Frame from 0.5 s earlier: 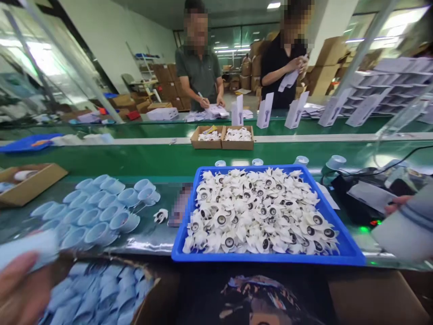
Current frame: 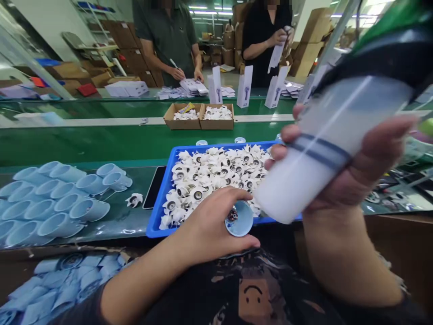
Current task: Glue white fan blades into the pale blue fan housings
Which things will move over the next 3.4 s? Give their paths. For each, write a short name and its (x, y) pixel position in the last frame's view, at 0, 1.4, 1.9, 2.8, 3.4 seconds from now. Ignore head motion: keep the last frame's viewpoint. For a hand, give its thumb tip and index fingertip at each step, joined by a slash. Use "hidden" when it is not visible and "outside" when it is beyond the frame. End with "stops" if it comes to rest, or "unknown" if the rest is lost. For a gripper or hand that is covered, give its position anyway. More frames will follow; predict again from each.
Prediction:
pale blue fan housing: (239, 218) (185, 193) (178, 189) (219, 206) (220, 207)
translucent white bottle with green and black top: (345, 122) (337, 148) stops
left hand: (254, 241)/(249, 204) (203, 196)/(194, 181) (197, 189)/(184, 176) (227, 220)/(225, 188) (226, 209)/(229, 189)
right hand: (412, 112)/(314, 115) (254, 185)/(248, 176) (233, 190)/(225, 192) (247, 194)/(241, 188) (226, 209)/(225, 207)

